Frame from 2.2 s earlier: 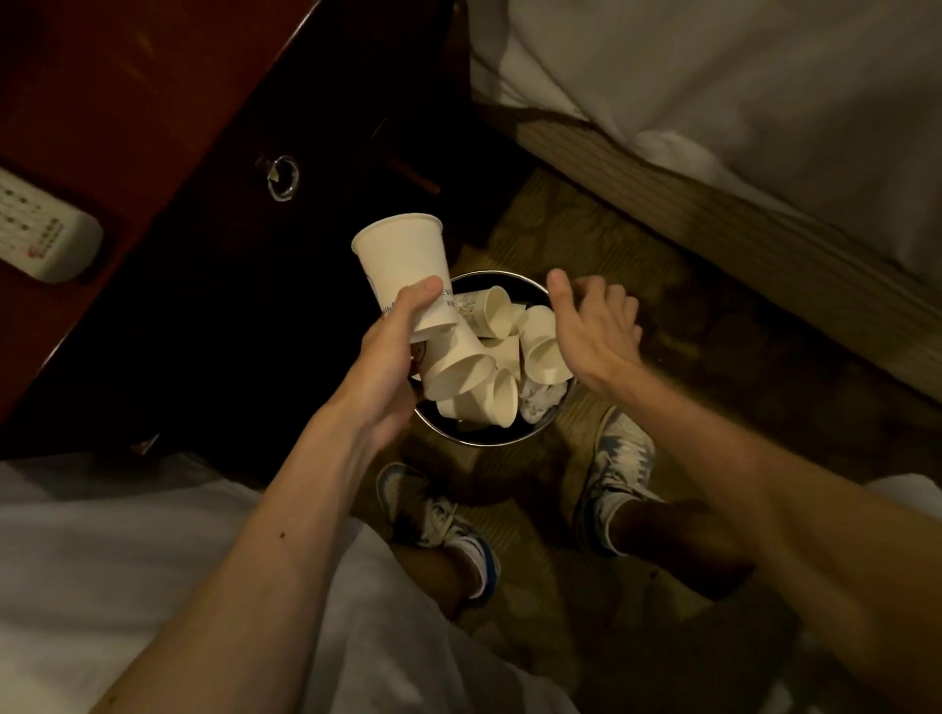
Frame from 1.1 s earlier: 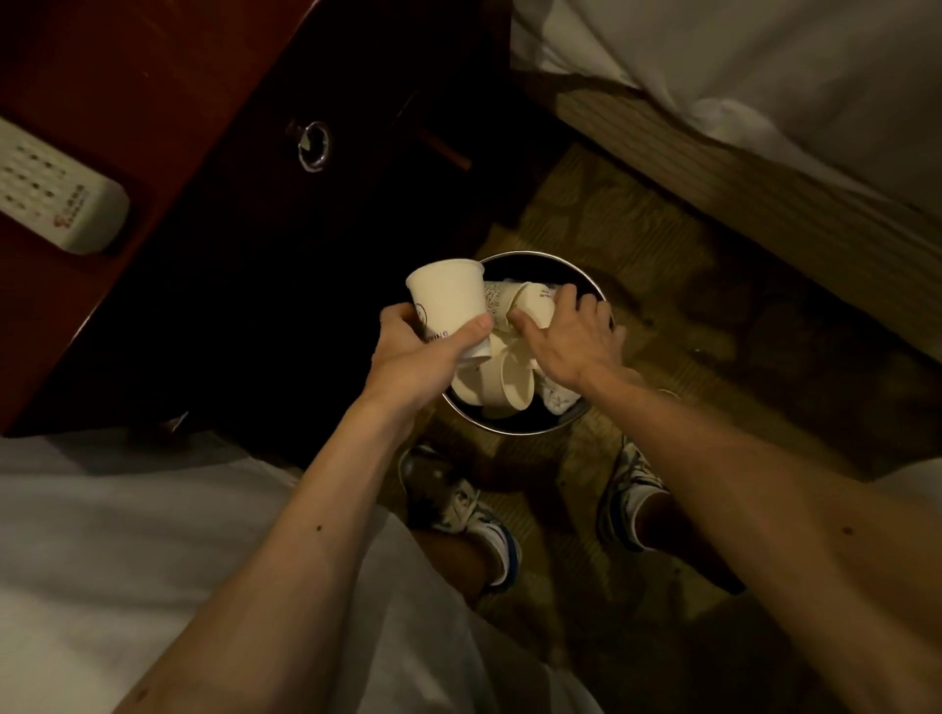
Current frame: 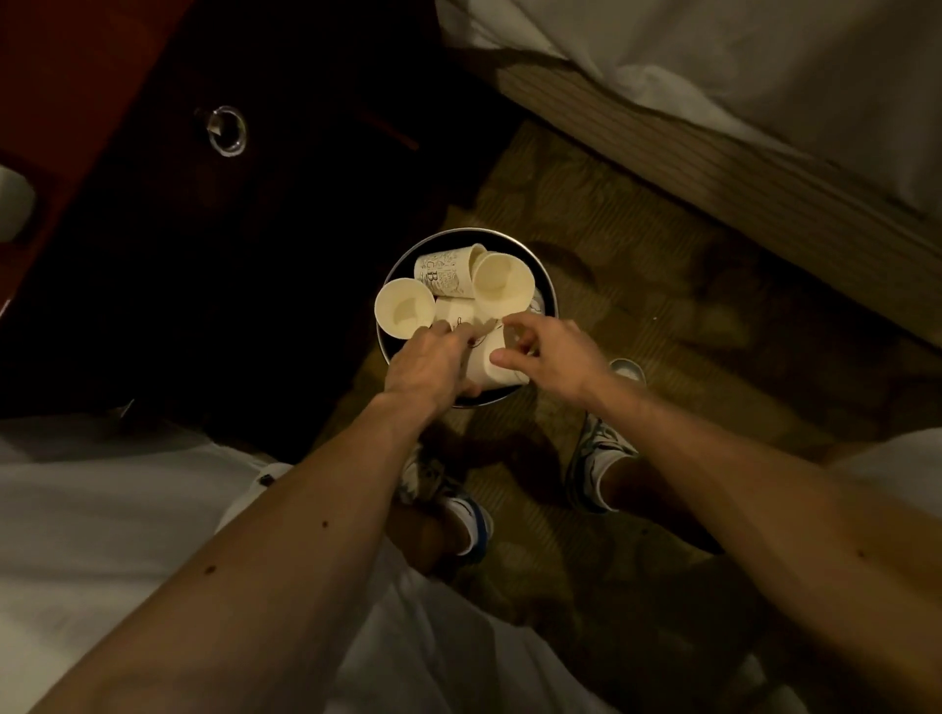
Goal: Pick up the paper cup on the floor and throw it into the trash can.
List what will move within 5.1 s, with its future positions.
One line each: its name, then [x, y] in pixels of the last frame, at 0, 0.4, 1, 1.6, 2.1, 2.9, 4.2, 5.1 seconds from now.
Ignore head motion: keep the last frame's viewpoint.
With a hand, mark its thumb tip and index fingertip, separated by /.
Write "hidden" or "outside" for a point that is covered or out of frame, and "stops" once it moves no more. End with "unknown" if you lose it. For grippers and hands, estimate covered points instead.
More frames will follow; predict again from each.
white paper cup: [497, 358] [495, 356] [470, 377] [470, 377] hidden hidden hidden hidden
right hand: [489, 355]/[502, 315] [493, 355]/[507, 336] unknown

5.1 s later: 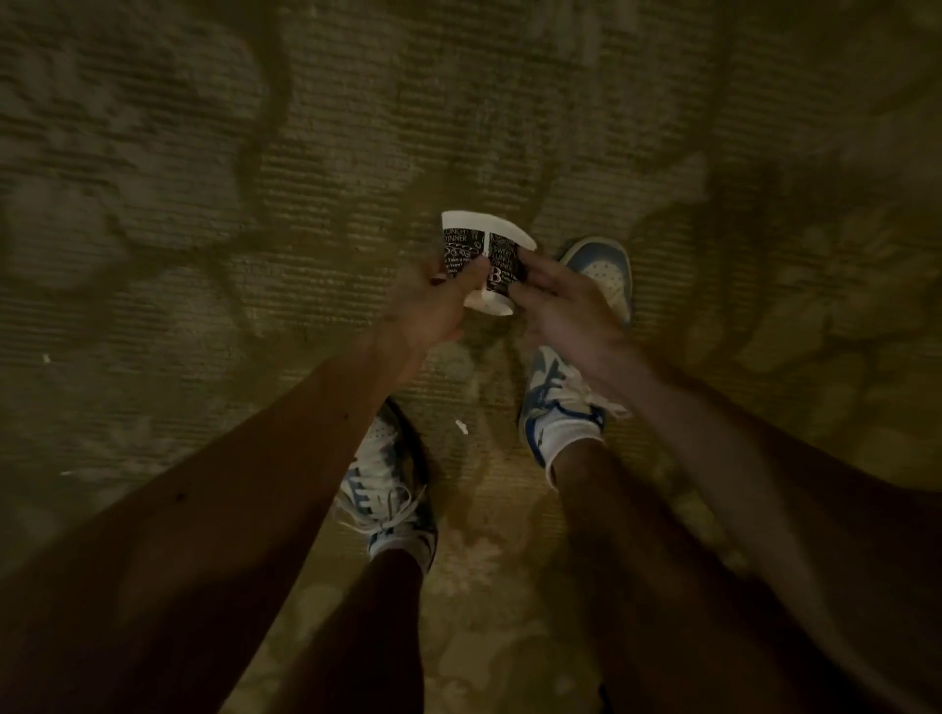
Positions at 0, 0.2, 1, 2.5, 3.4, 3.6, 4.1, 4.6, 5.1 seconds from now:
black printed paper cup: [486, 261] [505, 128] outside hidden hidden hidden hidden hidden hidden
left hand: [482, 256]/[482, 268] [490, 126]/[492, 140] outside unknown
right hand: [508, 286]/[515, 255] [584, 121]/[577, 123] outside unknown

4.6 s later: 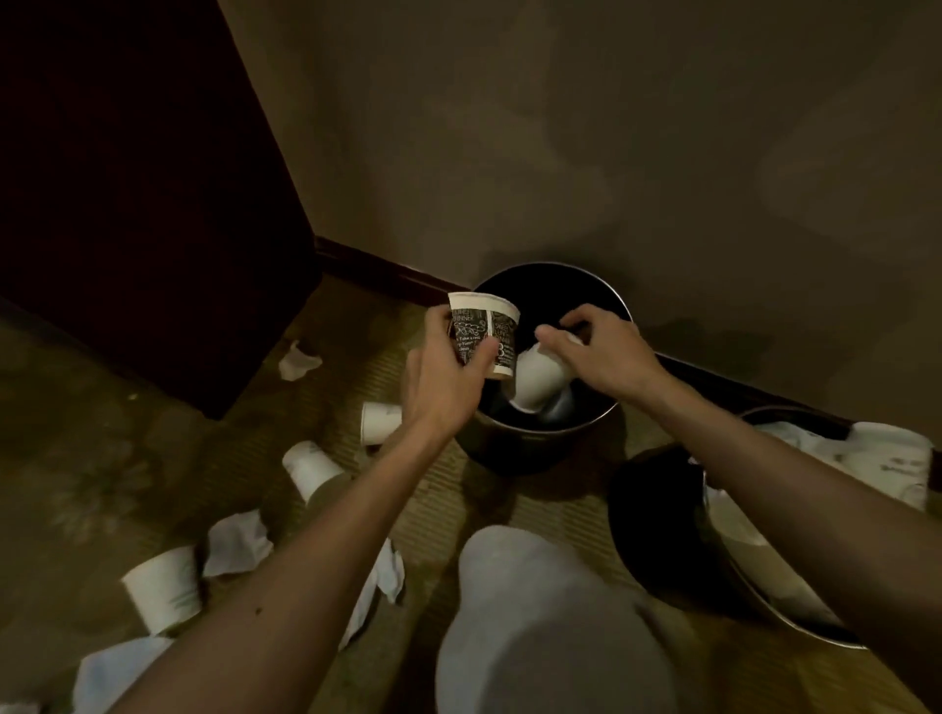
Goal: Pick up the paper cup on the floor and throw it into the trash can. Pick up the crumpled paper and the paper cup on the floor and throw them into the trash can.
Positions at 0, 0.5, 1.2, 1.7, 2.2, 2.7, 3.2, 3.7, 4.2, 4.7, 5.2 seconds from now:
crumpled white tissue wad: [368, 596] [368, 596] [360, 579] [346, 591] [326, 626] [287, 626] [305, 618] [290, 651] [280, 645] [239, 642] [187, 655]
small crumpled tissue: [300, 558] [300, 558] [300, 558] [300, 558] [300, 558] [295, 562] [279, 591] hidden hidden hidden hidden
cotton swab: hidden hidden hidden hidden hidden [332, 632] [332, 632] [343, 623] [279, 604] [191, 629] hidden
thin crumpled tissue: [237, 542] [237, 542] [237, 542] [237, 542] [237, 542] [237, 542] [237, 542] [237, 542] [237, 542] [227, 547] [225, 589]
left hand: [493, 337]/[462, 314] [304, 484]/[280, 504] [356, 612]/[335, 578] [309, 607]/[316, 575] [285, 596]/[344, 606] [279, 595]/[290, 610] [271, 584]/[280, 563] [291, 609]/[302, 663] [260, 611]/[279, 597] [205, 615]/[230, 615] [165, 623]/[200, 617]
right hand: [538, 327]/[560, 324] [354, 512]/[365, 509] [363, 572]/[361, 564] [354, 559]/[336, 593] [336, 564]/[312, 634] [301, 568]/[286, 546] [294, 599]/[295, 596] [353, 618]/[353, 605] [296, 608]/[298, 616] [223, 563]/[214, 537] [231, 612]/[232, 588]

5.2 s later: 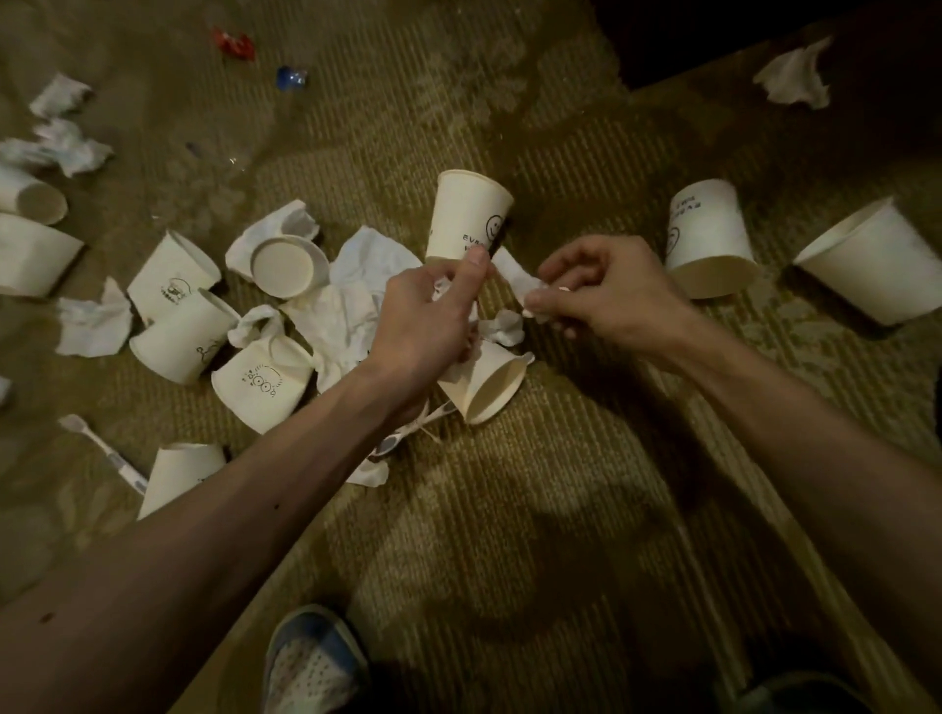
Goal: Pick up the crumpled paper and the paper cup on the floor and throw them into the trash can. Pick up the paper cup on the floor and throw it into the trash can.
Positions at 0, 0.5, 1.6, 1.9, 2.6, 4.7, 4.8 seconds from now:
crumpled white tissue wad: [456, 302] [447, 313] [830, 3] hidden hidden hidden hidden
thin crumpled tissue: [520, 278] [452, 287] hidden hidden hidden hidden hidden
white paper cup: [483, 380] [483, 380] outside hidden outside stops
white paper cup with doodle: [874, 262] [874, 262] [874, 262] [874, 262] [874, 262] [851, 238] [850, 239]
left hand: [475, 242]/[492, 278] [459, 266]/[467, 282] outside unknown
right hand: [523, 303]/[536, 281] [498, 308]/[474, 293] outside unknown

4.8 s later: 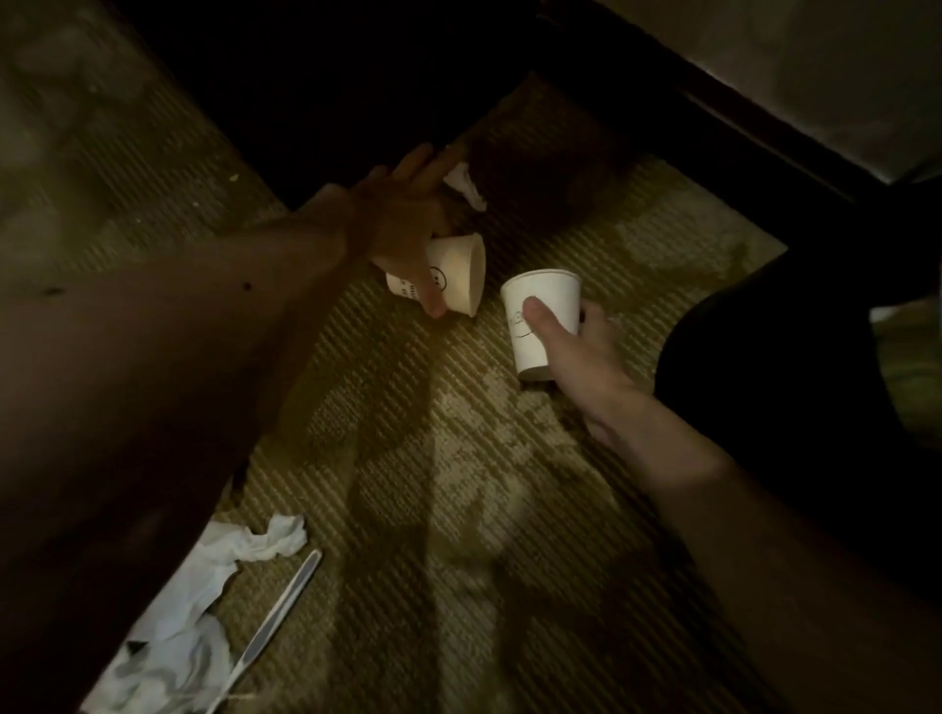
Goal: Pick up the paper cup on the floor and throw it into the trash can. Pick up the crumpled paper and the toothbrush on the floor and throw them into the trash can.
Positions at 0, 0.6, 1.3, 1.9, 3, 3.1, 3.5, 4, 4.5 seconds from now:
smiley-face paper cup: [442, 274] [446, 280] [446, 231] outside hidden hidden hidden hidden hidden
white paper cup with doodle: [542, 322] [542, 323] [597, 266] outside hidden hidden hidden hidden hidden
white and grey toothbrush: [269, 626] [269, 626] [269, 626] [269, 626] [269, 626] [269, 626] [269, 626] [291, 647] [345, 664]
right hand: [529, 298]/[557, 297] [529, 301]/[557, 298] [570, 213]/[561, 248] outside outside outside [245, 662]/[224, 636] [294, 665]/[295, 662] [332, 709]/[335, 707]

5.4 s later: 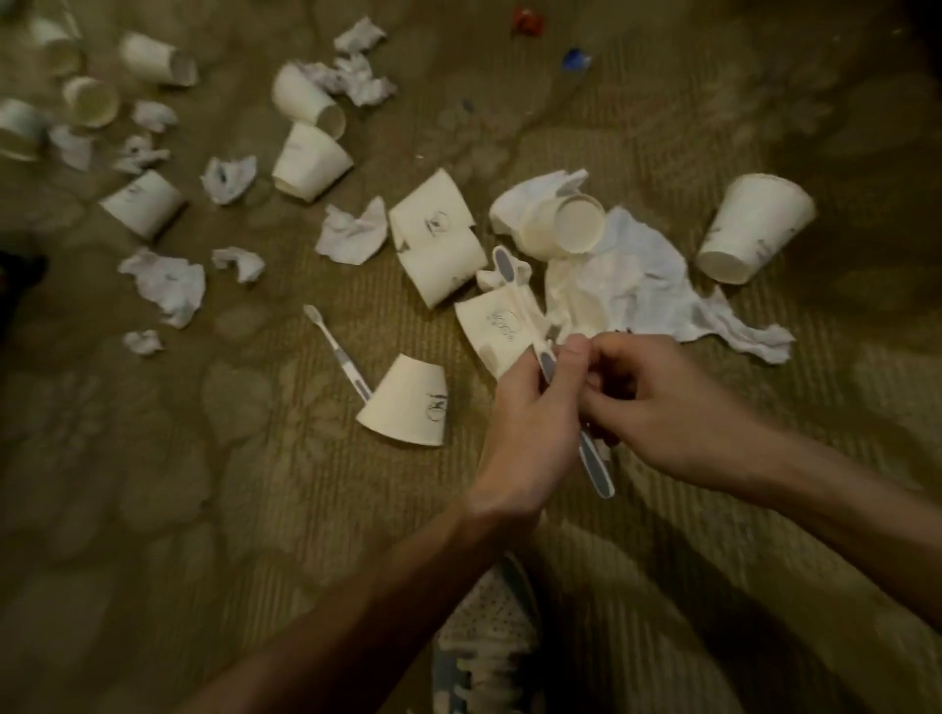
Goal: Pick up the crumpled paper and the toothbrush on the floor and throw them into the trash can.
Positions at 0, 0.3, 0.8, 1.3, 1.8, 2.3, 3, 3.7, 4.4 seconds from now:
white and grey toothbrush: [551, 371] [438, 363] [333, 328] [324, 291] [496, 301] [518, 320] [571, 337] [608, 427] outside
white and grey toothbrush: [340, 356] [340, 356] [354, 370] [308, 275] [484, 290] [502, 306] [566, 320] [607, 417] outside
large crumpled white tissue: [626, 291] [626, 291] [626, 291] [626, 291] [611, 327] [609, 358] [627, 427] [661, 371] outside
left hand: [574, 331]/[600, 363] [442, 337]/[468, 370] [354, 330]/[324, 356] [327, 292]/[332, 308] [492, 317]/[499, 338] [516, 334]/[525, 356] [593, 330]/[608, 353] [626, 261]/[723, 329] outside
right hand: [558, 385]/[558, 394] [467, 392]/[460, 384] [486, 392]/[485, 386] [581, 354]/[587, 321] [571, 434]/[578, 308] [577, 407]/[587, 347] [592, 305]/[554, 340] [678, 233]/[600, 293] outside

